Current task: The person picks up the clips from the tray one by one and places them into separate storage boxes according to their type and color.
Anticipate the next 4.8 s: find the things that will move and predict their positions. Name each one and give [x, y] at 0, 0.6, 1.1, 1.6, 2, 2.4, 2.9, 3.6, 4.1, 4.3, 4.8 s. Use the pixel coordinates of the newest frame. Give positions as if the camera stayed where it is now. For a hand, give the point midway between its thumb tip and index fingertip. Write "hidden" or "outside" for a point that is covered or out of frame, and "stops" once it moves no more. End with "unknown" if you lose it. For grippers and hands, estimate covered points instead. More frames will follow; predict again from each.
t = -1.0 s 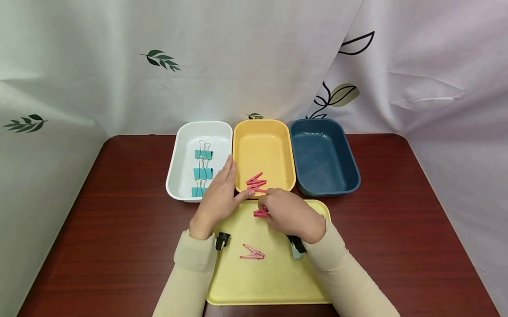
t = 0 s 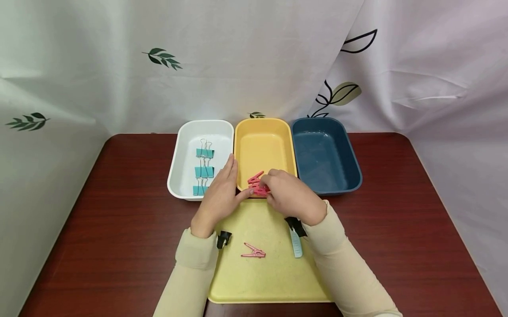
pink clothespin: [261, 191] [260, 180] [260, 173] [258, 169] [260, 167] [263, 168] [265, 170] [265, 170] stops
right hand: [261, 192] [261, 181] [262, 174] [258, 170] [261, 168] [264, 170] [266, 172] [266, 173] [266, 171] [267, 173] [266, 183]

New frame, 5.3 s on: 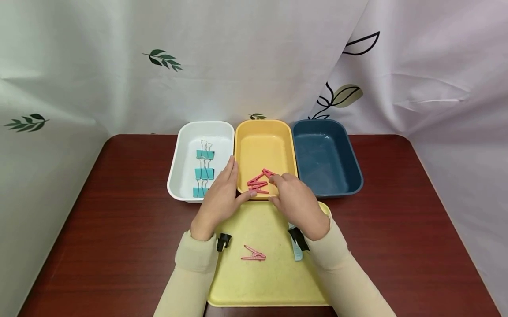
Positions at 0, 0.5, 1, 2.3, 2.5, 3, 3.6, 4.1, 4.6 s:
pink clothespin: [255, 255] [255, 255] [255, 255] [255, 255] [255, 255] [246, 257] [245, 257] [247, 252] [253, 236]
right hand: [267, 194] [259, 206] [256, 225] [241, 258] [243, 260] [241, 258] [241, 256] [243, 248] [248, 233]

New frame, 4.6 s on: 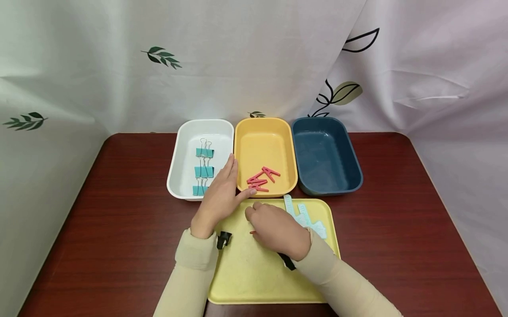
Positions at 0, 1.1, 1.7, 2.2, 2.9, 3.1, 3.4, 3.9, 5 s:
pink clothespin: [252, 232] [257, 185] [260, 164] [259, 154] [255, 151] [254, 150] [253, 151] [252, 156] [254, 162]
right hand: [247, 231] [252, 189] [255, 166] [253, 153] [249, 151] [248, 150] [249, 151] [255, 159] [250, 157]

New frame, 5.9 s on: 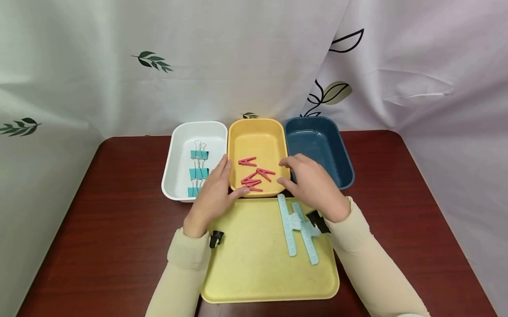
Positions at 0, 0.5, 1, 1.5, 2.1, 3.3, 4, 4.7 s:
large light blue bag clip: [306, 232] [306, 232] [306, 232] [306, 232] [302, 224] [311, 223] [327, 212] [329, 189]
left hand: [235, 174] [262, 170] [290, 172] [296, 177] unknown
right hand: [276, 175] [296, 207] [295, 223] [292, 230] [292, 227] [314, 218] [334, 206] [337, 183]

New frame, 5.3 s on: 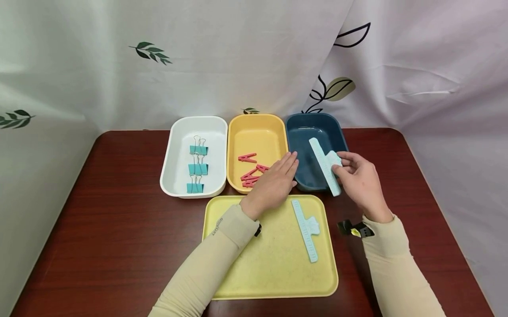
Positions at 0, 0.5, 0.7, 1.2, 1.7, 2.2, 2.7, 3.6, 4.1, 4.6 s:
large light blue bag clip: [327, 166] [322, 150] [318, 147] [312, 142] [308, 144] [302, 146] [301, 149] stops
right hand: [335, 158] [330, 142] [325, 139] [319, 133] [313, 135] [306, 138] [305, 145] [306, 144] [310, 141] [321, 154]

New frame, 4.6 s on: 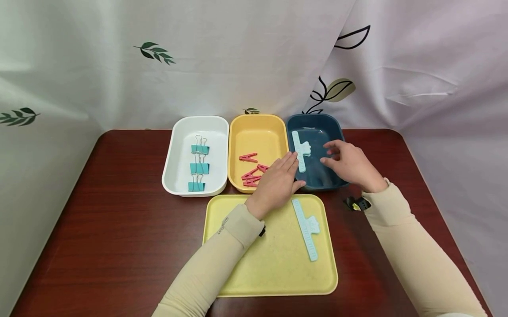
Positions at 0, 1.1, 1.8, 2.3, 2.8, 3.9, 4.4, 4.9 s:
right hand: [321, 154] [321, 189] [314, 211] [312, 221] [309, 223] [306, 225] stops

